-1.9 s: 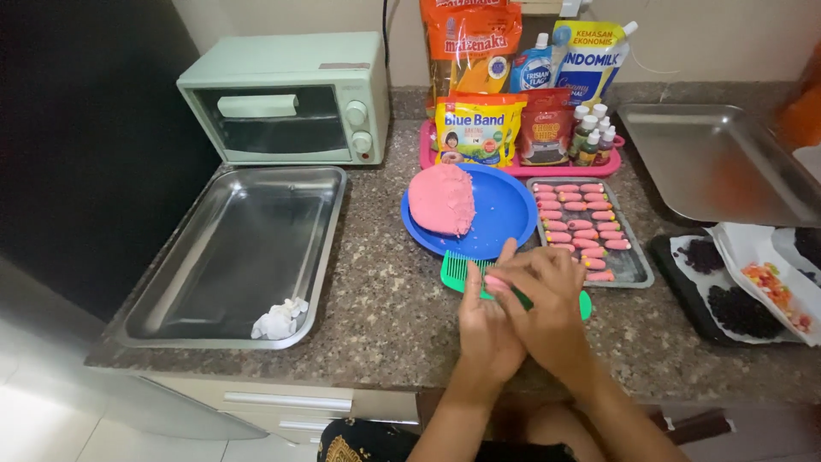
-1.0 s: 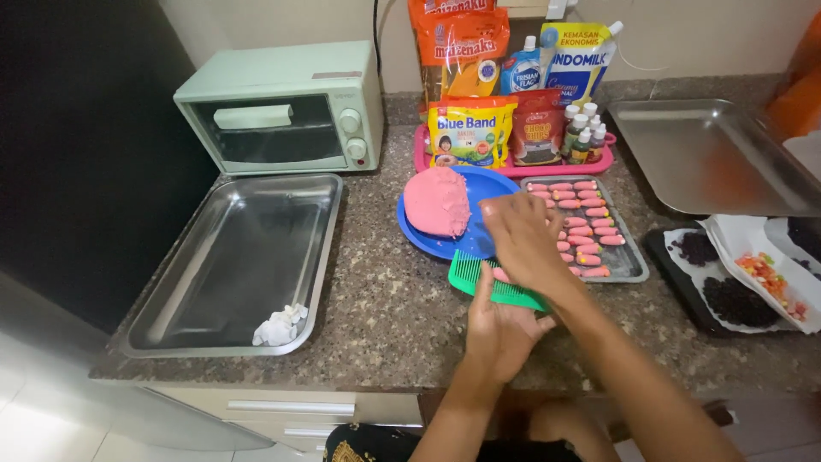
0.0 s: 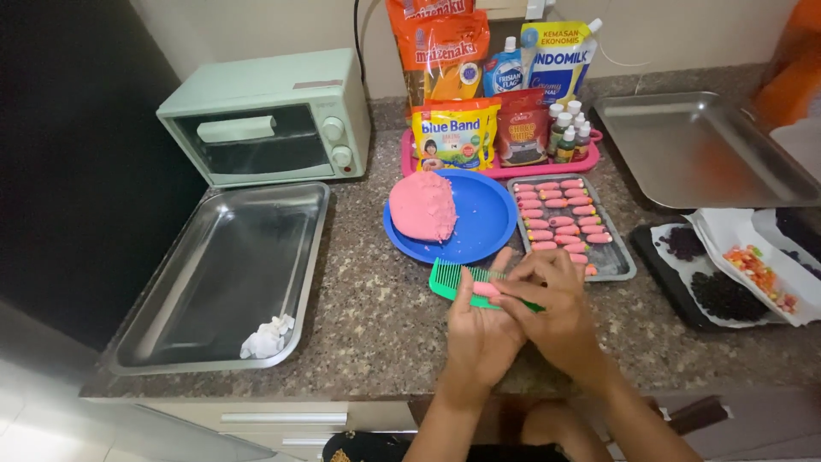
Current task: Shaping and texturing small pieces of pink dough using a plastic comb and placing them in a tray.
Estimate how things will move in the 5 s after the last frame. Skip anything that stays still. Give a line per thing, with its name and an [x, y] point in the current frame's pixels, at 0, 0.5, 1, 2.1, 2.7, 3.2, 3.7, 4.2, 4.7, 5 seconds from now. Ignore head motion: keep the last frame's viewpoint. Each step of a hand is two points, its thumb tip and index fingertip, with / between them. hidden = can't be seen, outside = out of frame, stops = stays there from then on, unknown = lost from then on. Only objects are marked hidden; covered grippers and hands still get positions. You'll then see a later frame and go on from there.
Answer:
green plastic comb: [495, 290] [504, 293] [506, 292] [506, 289] [504, 289] [503, 289] [539, 288] [661, 308] [665, 318] [666, 319]
small pink dough roll: [486, 289] [492, 288] [491, 286] [492, 281] [491, 285] [489, 283] [524, 282] [633, 292] [643, 303] [642, 303]
left hand: [465, 268]/[509, 249] [469, 268]/[518, 252] [470, 268]/[520, 255] [468, 266]/[509, 251] [468, 265]/[513, 247] [470, 265]/[514, 251] [506, 261]/[555, 240] [613, 265]/[669, 259] [627, 274]/[671, 276] [625, 274]/[671, 278]
right hand: [494, 295]/[489, 279] [488, 291]/[490, 281] [485, 295]/[481, 275] [488, 291]/[488, 272] [499, 289]/[494, 273] [513, 294]/[515, 267] [564, 306]/[545, 278] [801, 251]/[791, 239] [802, 272]/[777, 271] [789, 265]/[769, 261]

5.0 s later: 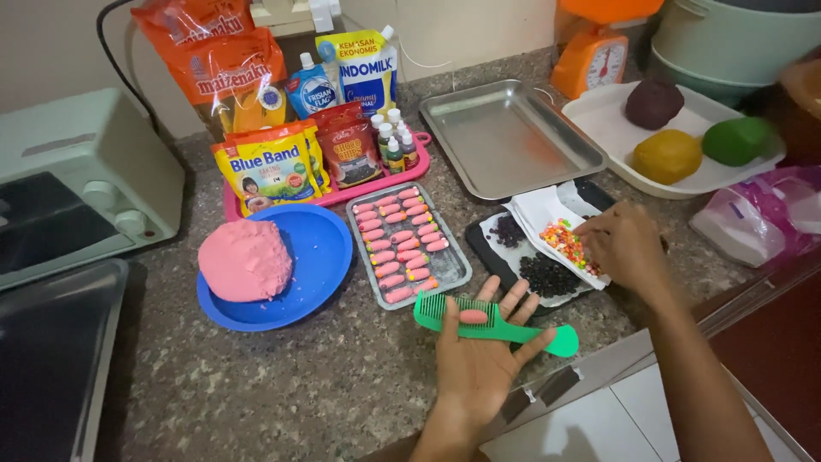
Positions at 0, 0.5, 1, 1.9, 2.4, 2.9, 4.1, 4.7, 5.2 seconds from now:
green plastic comb: [495, 326] [493, 327] [492, 326] [475, 330] [484, 329] [485, 327] [476, 330] [475, 330] [454, 333]
small pink dough roll: [473, 316] [473, 318] [470, 318] [462, 322] [462, 321] [463, 321] [462, 323] [462, 325] [454, 327]
left hand: [448, 294]/[495, 279] [448, 297]/[496, 280] [445, 299]/[491, 280] [437, 306]/[482, 280] [434, 303]/[481, 278] [435, 304]/[484, 277] [437, 306]/[483, 281] [436, 307]/[485, 297] [430, 312]/[485, 293]
right hand: [591, 232]/[577, 232] [589, 237]/[581, 239] [534, 283]/[532, 278] [476, 327]/[475, 314] [573, 231]/[560, 226] [573, 224]/[567, 223] [483, 322]/[481, 329] [477, 320]/[464, 318] [447, 334]/[442, 327]

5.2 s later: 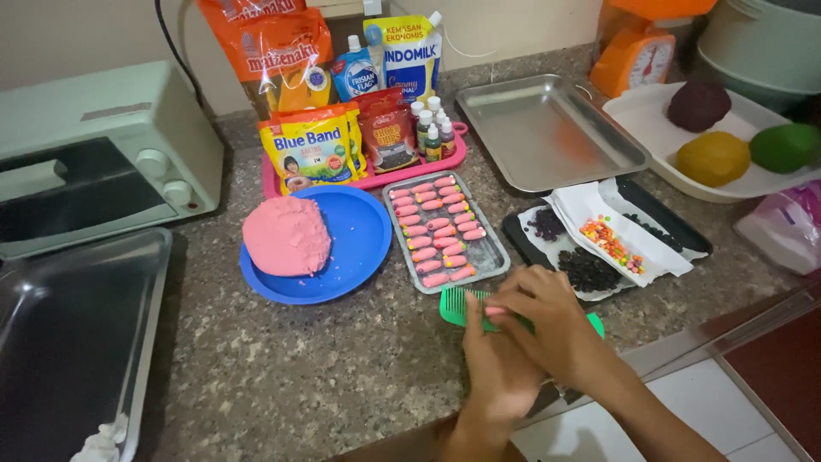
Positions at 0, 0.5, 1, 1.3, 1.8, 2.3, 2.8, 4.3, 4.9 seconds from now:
green plastic comb: [494, 316] [491, 317] [490, 310] [486, 309] [485, 311] [485, 311] [488, 312] [252, 224] [253, 220]
small pink dough roll: [495, 309] [488, 303] [440, 194] [423, 200] [426, 205] [427, 203] [427, 203] hidden hidden
left hand: [470, 294]/[527, 279] [461, 296]/[511, 272] [446, 298]/[493, 262] [443, 297]/[488, 261] [446, 298]/[488, 264] [445, 297]/[490, 262] [445, 299]/[489, 264] [195, 231]/[234, 186] [193, 228]/[234, 183]
right hand: [490, 315]/[484, 308] [482, 302]/[482, 302] [436, 195]/[444, 199] [419, 194]/[437, 199] [423, 201]/[439, 213] [431, 194]/[432, 202] [431, 190]/[432, 192] [316, 259]/[315, 252] [329, 240]/[324, 238]

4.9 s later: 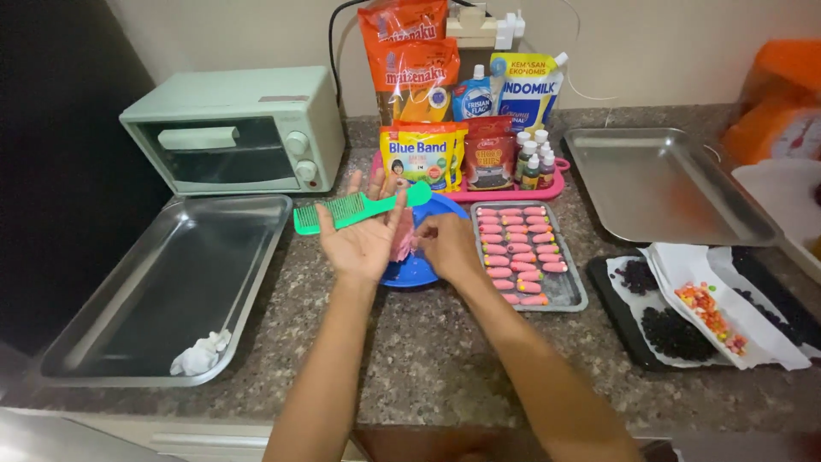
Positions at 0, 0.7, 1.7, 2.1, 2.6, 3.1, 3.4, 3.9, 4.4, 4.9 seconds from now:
green plastic comb: [362, 208] [382, 180] [365, 190] [361, 206] [363, 204] [369, 205] [396, 208] [448, 260] [452, 257] [449, 252]
small pinch of pink dough: hidden [439, 235] [426, 244] [427, 258] [423, 253] [422, 231] stops
left hand: [316, 203]/[356, 173] [337, 176]/[376, 142] [320, 178]/[360, 154] [316, 193]/[355, 167] [319, 193]/[359, 167] [326, 194]/[368, 170] [351, 192]/[398, 175] [448, 222]/[484, 248] [469, 231]/[493, 247] [464, 228]/[487, 241]
right hand: [417, 241]/[413, 239] [444, 232]/[442, 236] [427, 225]/[423, 226] [414, 237]/[420, 227] [424, 259]/[421, 251] [427, 247]/[425, 243] [539, 241]/[535, 232] [556, 267]/[555, 260] [554, 263]/[553, 255] [563, 272]/[557, 262]

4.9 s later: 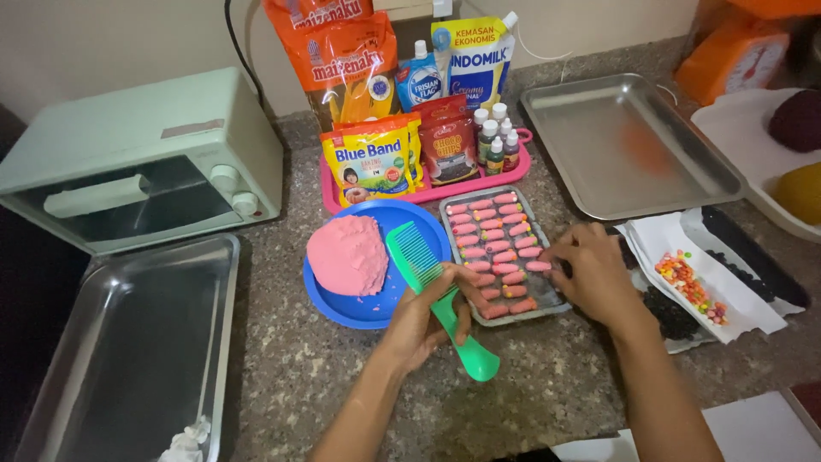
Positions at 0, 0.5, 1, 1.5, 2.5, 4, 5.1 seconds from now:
green plastic comb: [439, 299] [446, 296] [444, 298] [439, 301] [403, 285] [422, 290] [396, 285]
small pink dough roll: [539, 266] [484, 283] [488, 291] [485, 287] [449, 270] [469, 284] [440, 264]
left hand: [450, 270]/[476, 277] [481, 294]/[480, 274] [475, 288]/[478, 280] [472, 288]/[478, 275] [436, 272]/[441, 260] [459, 284]/[462, 270] [428, 264]/[439, 270]
right hand: [549, 274]/[543, 265] [494, 302]/[486, 289] [500, 304]/[494, 288] [501, 303]/[505, 296] [557, 289]/[559, 284] [485, 284]/[479, 278] [483, 339]/[478, 332]

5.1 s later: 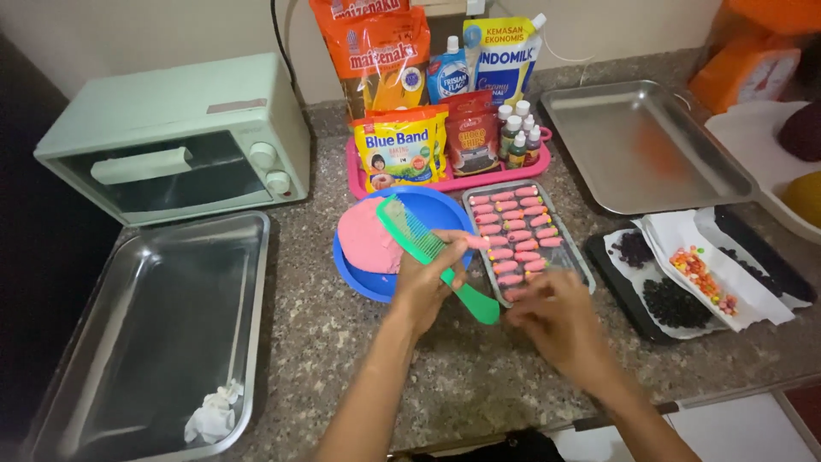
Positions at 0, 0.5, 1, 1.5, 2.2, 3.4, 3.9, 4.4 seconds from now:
green plastic comb: [434, 259] [450, 266] [454, 269] [456, 268] [446, 261] [357, 226] [355, 227] [348, 227]
small pink dough roll: [476, 241] [497, 257] [501, 264] [502, 259] [561, 252] stops
left hand: [466, 240]/[474, 246] [486, 255]/[488, 248] [493, 259]/[493, 248] [493, 257]/[493, 248] [476, 244]/[480, 238] [323, 214]/[346, 180] [323, 216]/[344, 183] [320, 220]/[336, 189]
right hand: [510, 318]/[507, 310] [512, 269]/[511, 270] [511, 272]/[513, 258] [499, 273]/[493, 248] [557, 255]/[553, 250] [433, 262]/[433, 260] [442, 251]/[445, 257] [406, 243]/[406, 232]

